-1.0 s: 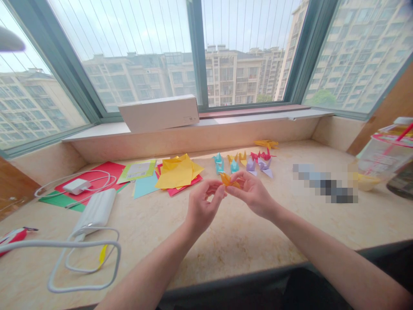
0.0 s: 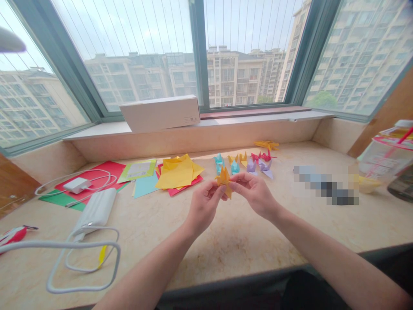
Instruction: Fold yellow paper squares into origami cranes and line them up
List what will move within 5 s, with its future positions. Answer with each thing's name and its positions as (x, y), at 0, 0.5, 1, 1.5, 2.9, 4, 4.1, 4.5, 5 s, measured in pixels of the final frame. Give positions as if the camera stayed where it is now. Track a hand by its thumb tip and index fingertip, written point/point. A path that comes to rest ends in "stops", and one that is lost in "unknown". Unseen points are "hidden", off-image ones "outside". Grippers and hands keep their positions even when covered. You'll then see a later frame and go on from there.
left hand: (228, 187)/(228, 190) (227, 185)/(228, 195) (219, 180)/(226, 193) (230, 188)/(230, 189) (227, 187)/(227, 192) (229, 188)/(229, 188) (228, 187)/(228, 190) (228, 187)/(225, 194) (227, 186)/(225, 179)
right hand: (230, 185)/(231, 182) (232, 183)/(229, 182) (229, 187)/(225, 184) (232, 182)/(230, 187) (235, 188)/(232, 190) (230, 187)/(229, 185) (230, 187)/(229, 186) (230, 184)/(229, 174) (232, 185)/(231, 184)

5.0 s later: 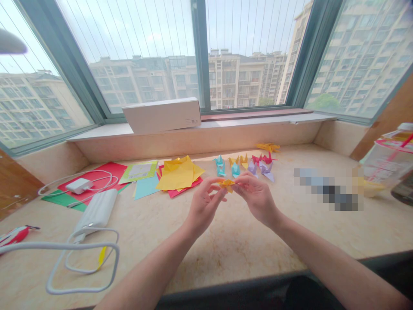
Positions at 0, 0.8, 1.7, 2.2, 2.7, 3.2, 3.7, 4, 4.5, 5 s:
yellow origami crane: (227, 183) (224, 191) (226, 192) (230, 189) (230, 188) stops
left hand: (227, 189)/(225, 182) (222, 185)/(221, 182) (222, 187)/(226, 185) (231, 198)/(229, 190) (232, 201)/(230, 195) (232, 201)/(228, 194) (230, 194)/(223, 194) (230, 192)/(223, 180) (229, 191)/(222, 187) (230, 193)/(224, 186)
right hand: (232, 188)/(231, 187) (235, 195)/(226, 188) (236, 195)/(229, 192) (239, 190)/(233, 189) (238, 195)/(235, 195) (238, 196)/(234, 196) (233, 192)/(238, 193) (233, 191)/(234, 182) (230, 193)/(229, 183) (230, 190)/(228, 181)

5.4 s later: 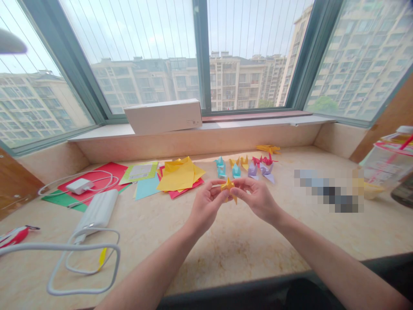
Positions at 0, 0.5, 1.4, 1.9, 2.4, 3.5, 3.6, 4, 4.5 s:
yellow origami crane: (228, 186) (226, 186) (228, 188) (229, 191) (234, 177) (227, 186) (227, 186) (227, 182) (228, 181)
left hand: (230, 191)/(227, 184) (228, 189)/(226, 183) (230, 192)/(230, 190) (231, 193)/(231, 193) (226, 188)/(223, 191) (223, 186)/(224, 182) (223, 186)/(222, 183) (218, 181)/(215, 182) (216, 180)/(213, 179)
right hand: (231, 191)/(230, 184) (231, 192)/(232, 190) (229, 190)/(227, 185) (230, 190)/(229, 190) (240, 180)/(238, 179) (232, 188)/(228, 180) (232, 187)/(228, 187) (239, 179)/(238, 185) (241, 180)/(243, 185)

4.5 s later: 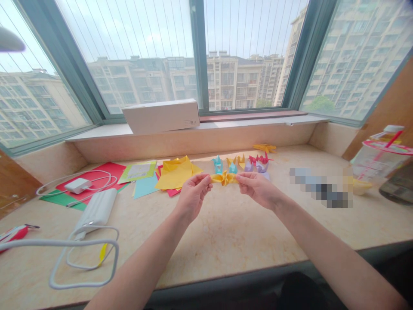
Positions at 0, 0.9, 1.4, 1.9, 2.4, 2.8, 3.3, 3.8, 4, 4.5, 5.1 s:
yellow origami crane: (225, 179) (227, 171) (219, 182) (224, 190) (255, 162) (282, 165) (278, 169) stops
left hand: (212, 178)/(210, 177) (209, 176)/(204, 172) (216, 182)/(215, 185) (224, 193)/(223, 191) (215, 187)/(215, 193) (216, 189)/(216, 194) (217, 189)/(215, 194) (216, 191)/(214, 197) (215, 191)/(214, 197) (218, 193)/(217, 199) (218, 194)/(216, 200)
right hand: (237, 178)/(238, 182) (238, 173)/(238, 177) (227, 188)/(222, 194) (226, 188)/(225, 186) (259, 163)/(258, 163) (285, 166)/(285, 166) (282, 168)/(276, 165) (272, 150)/(268, 149) (261, 150)/(260, 149) (266, 152)/(263, 152) (267, 151)/(263, 151)

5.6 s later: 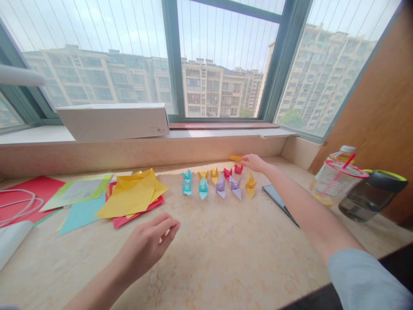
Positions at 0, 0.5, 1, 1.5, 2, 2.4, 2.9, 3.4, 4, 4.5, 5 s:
right hand: (241, 163)/(240, 161) (243, 166)/(241, 166) (243, 167)/(241, 167) (245, 168)/(242, 169) (244, 170)/(240, 170) (244, 166)/(239, 167) (246, 169)/(242, 170) stops

